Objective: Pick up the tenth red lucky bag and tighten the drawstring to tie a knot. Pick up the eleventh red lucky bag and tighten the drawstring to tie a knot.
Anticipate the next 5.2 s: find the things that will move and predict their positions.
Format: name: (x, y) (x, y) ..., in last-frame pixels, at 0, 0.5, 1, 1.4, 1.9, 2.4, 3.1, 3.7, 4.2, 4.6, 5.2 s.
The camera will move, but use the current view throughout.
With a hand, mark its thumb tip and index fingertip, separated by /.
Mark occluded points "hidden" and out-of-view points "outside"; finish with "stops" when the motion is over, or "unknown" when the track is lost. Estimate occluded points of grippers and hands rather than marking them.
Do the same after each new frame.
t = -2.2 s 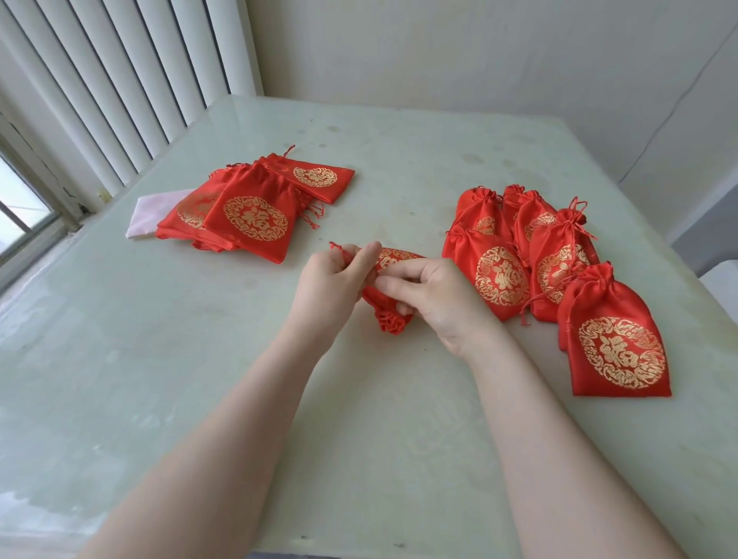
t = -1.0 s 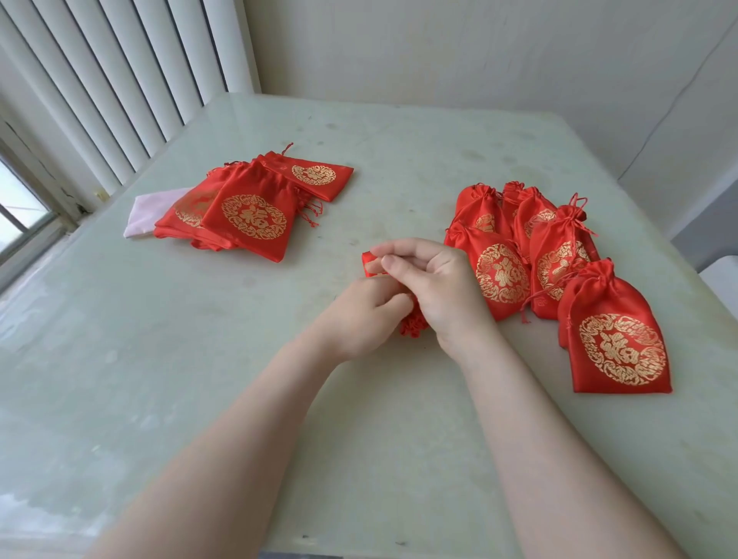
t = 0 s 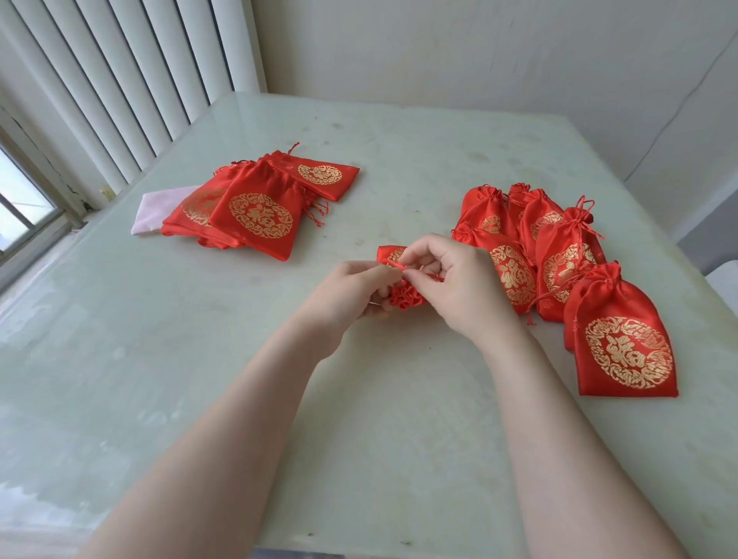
red drawstring bag with gold emblem: (399, 272) (411, 254) (410, 255) (413, 262) (464, 269) (587, 331) (553, 286) (516, 283) stops
red drawstring bag with gold emblem: (262, 211) (262, 211) (262, 211) (262, 211) (262, 211) (262, 211) (262, 211) (262, 211) (302, 218) (382, 240) (402, 261)
left hand: (399, 274)/(401, 290) (398, 264)/(396, 262) (401, 272)/(390, 279) (380, 275)/(379, 285) (418, 242)/(413, 262) (497, 274)/(492, 268) (487, 235)/(496, 222) (335, 225)/(349, 214) (293, 205)/(282, 180) (368, 208)/(383, 207) (360, 179)/(392, 188)
right hand: (405, 271)/(397, 266) (404, 274)/(396, 287) (404, 275)/(400, 277) (434, 277)/(433, 263) (450, 273)/(417, 244) (531, 244)/(519, 233) (528, 255)/(519, 234) (392, 239)/(394, 227) (347, 231)/(345, 228) (395, 212)/(388, 200) (465, 189)/(438, 197)

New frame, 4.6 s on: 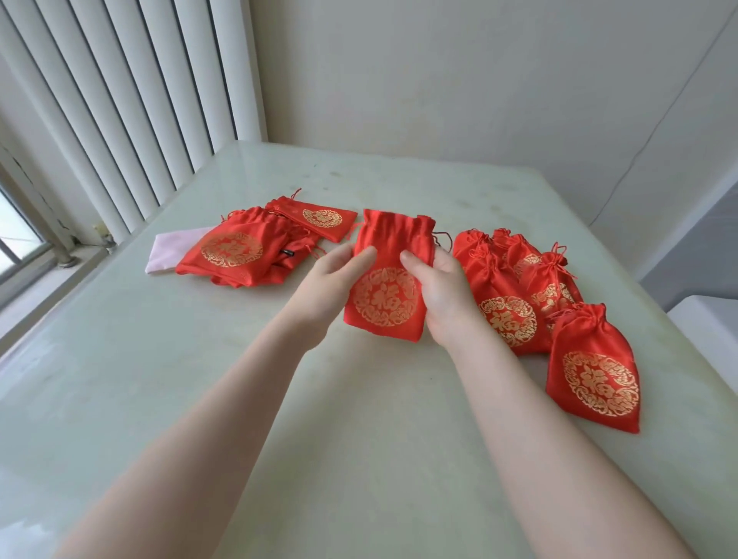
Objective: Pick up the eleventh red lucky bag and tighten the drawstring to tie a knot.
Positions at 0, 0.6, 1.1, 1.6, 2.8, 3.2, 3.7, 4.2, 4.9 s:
red drawstring bag with gold emblem: (387, 280) (408, 299) (401, 259) (384, 309) (403, 297) (410, 305) (421, 316) (397, 311) (391, 300)
left hand: (375, 252)/(387, 251) (371, 229)/(398, 237) (333, 200)/(366, 208) (341, 275)/(343, 300) (375, 284)/(377, 294) (387, 289)/(387, 293) (410, 315)/(402, 338) (392, 297)/(400, 313) (393, 303)/(395, 310)
right hand: (397, 255)/(391, 244) (460, 237)/(438, 244) (498, 200)/(503, 196) (408, 300)/(398, 309) (465, 263)/(455, 279) (469, 257)/(473, 276) (440, 249)/(437, 267) (408, 295)/(396, 283) (404, 301)/(402, 310)

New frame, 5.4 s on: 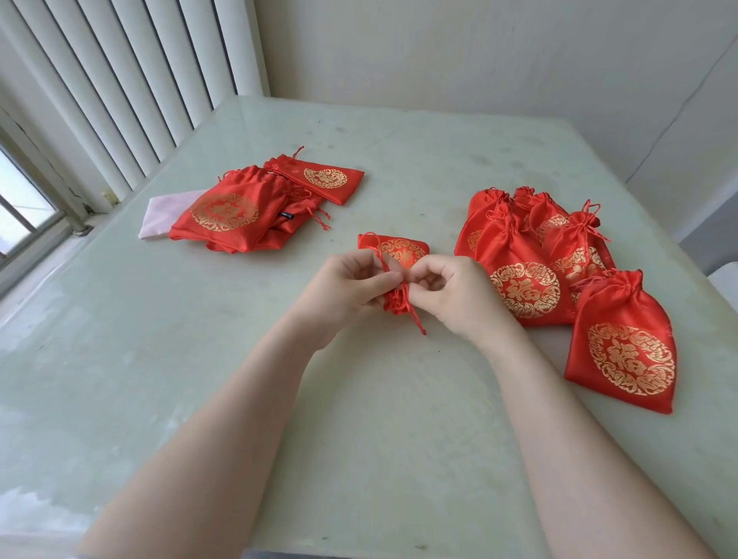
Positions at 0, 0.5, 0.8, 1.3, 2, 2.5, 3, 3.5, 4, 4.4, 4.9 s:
red drawstring bag with gold emblem: (395, 263) (401, 256) (405, 262) (412, 272) (418, 267) (408, 266) (404, 267) (423, 283) (429, 304) (422, 312) (415, 293)
left hand: (394, 281)/(390, 285) (379, 281)/(383, 274) (386, 277)/(389, 268) (398, 282)/(395, 274) (378, 260)/(387, 286) (396, 253)/(399, 253) (401, 277)/(404, 288) (412, 278)/(409, 306) (433, 300)/(414, 318) (420, 287)/(407, 312) (401, 264)/(406, 286)
right hand: (403, 291)/(402, 291) (394, 292)/(395, 292) (399, 278)/(394, 276) (435, 266)/(434, 282) (456, 245)/(456, 265) (391, 269)/(389, 277) (419, 269)/(403, 262) (457, 269)/(450, 257) (451, 229)/(472, 227) (419, 242)/(411, 226) (393, 281)/(396, 258)

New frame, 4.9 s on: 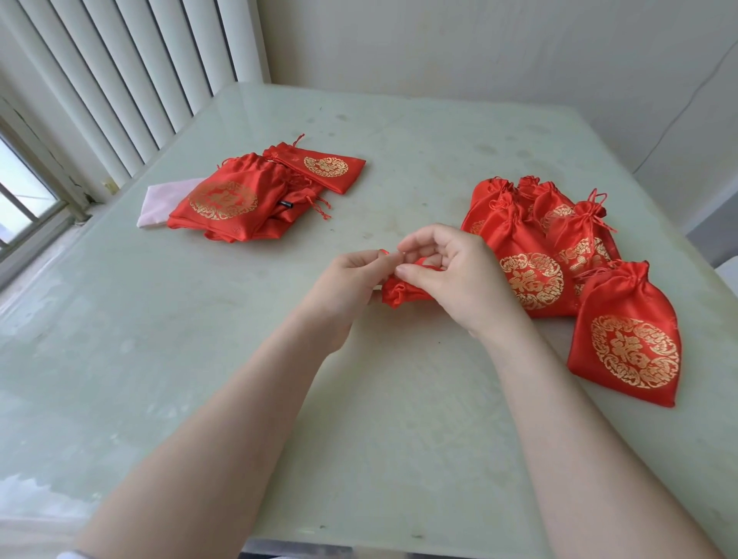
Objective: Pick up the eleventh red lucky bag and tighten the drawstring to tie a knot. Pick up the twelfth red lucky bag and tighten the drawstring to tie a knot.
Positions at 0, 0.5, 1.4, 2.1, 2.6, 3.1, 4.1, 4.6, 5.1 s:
red drawstring bag with gold emblem: (415, 284) (426, 243) (439, 239) (435, 243) (435, 238) (431, 247) (556, 322) (541, 323) (541, 323)
red drawstring bag with gold emblem: (226, 198) (226, 198) (226, 198) (226, 198) (226, 198) (226, 198) (226, 198) (226, 198) (212, 208)
left hand: (401, 254)/(406, 277) (401, 264)/(402, 277) (396, 265)/(400, 259) (398, 258)/(396, 263) (375, 248)/(368, 252) (388, 254)/(392, 269) (511, 319)/(518, 297) (441, 276)/(446, 279) (262, 214)/(257, 202)
right hand: (393, 271)/(397, 248) (410, 257)/(418, 249) (406, 265)/(397, 276) (407, 265)/(404, 266) (425, 267)/(440, 250) (436, 248)/(442, 235) (524, 259)/(536, 228) (447, 228)/(448, 218) (340, 239)/(340, 237)

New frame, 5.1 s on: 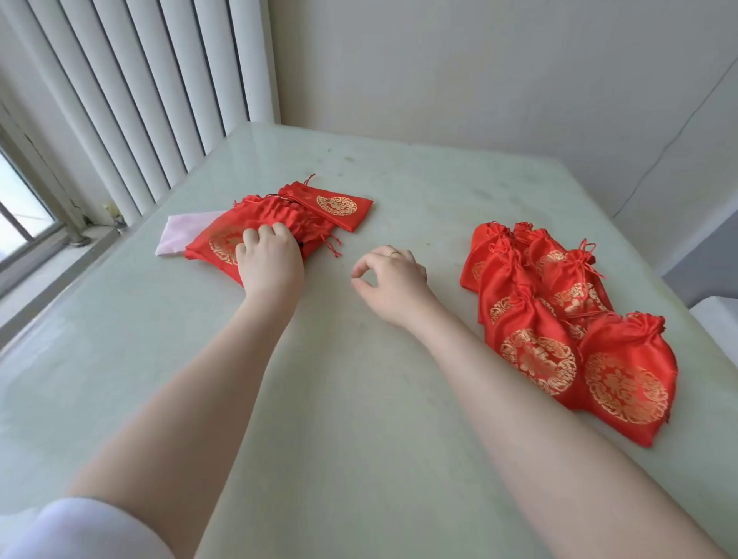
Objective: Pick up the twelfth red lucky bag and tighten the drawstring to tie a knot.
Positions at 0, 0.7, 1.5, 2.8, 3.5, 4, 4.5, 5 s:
red drawstring bag with gold emblem: (234, 242) (405, 317) (432, 317) (405, 309) (403, 333) (414, 324) (415, 326) (426, 280)
left hand: (278, 249)/(273, 237) (391, 280)/(410, 272) (391, 257)/(391, 294) (347, 254)/(349, 277) (348, 255)/(353, 274) (335, 245)/(342, 265) (327, 250)/(341, 267) (342, 268)/(343, 282)
right hand: (353, 275)/(352, 272) (415, 251)/(408, 269) (462, 257)/(470, 290) (430, 264)/(413, 255) (431, 319)/(407, 307) (515, 234)/(535, 288) (465, 251)/(476, 249) (446, 255)/(440, 259)

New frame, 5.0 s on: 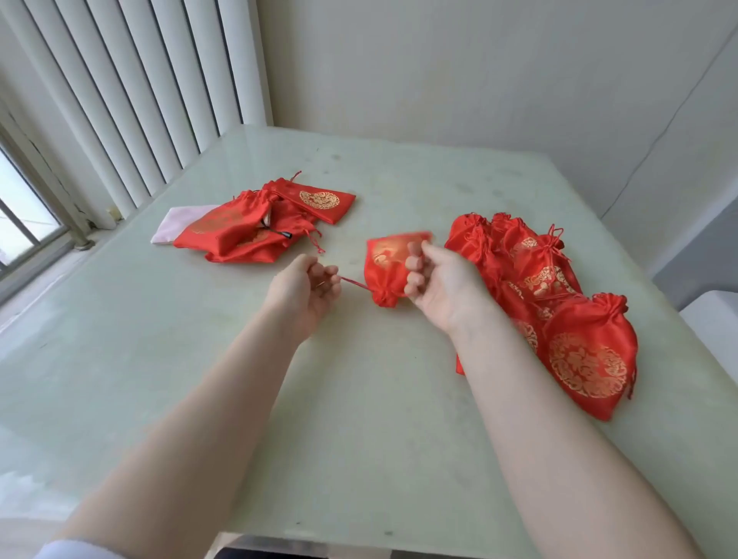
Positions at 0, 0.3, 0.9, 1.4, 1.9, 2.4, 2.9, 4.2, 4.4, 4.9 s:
red drawstring bag with gold emblem: (392, 264) (392, 280) (394, 288) (387, 282) (397, 282) (394, 291) (394, 291) (396, 286) stops
left hand: (318, 257)/(316, 269) (338, 243)/(336, 260) (368, 252)/(377, 256) (398, 282)/(393, 294) (385, 281)/(387, 289) (400, 306)/(400, 324) (397, 292)/(395, 319) (395, 309)/(392, 305) (380, 298)/(380, 297) (387, 287)/(387, 286)
right hand: (418, 243)/(410, 245) (387, 282)/(385, 282) (360, 307)/(364, 311) (399, 271)/(389, 275) (412, 292)/(394, 286) (409, 269)/(396, 259) (402, 280)/(400, 261) (402, 310)/(396, 309) (392, 302)/(390, 304) (393, 293)/(387, 299)

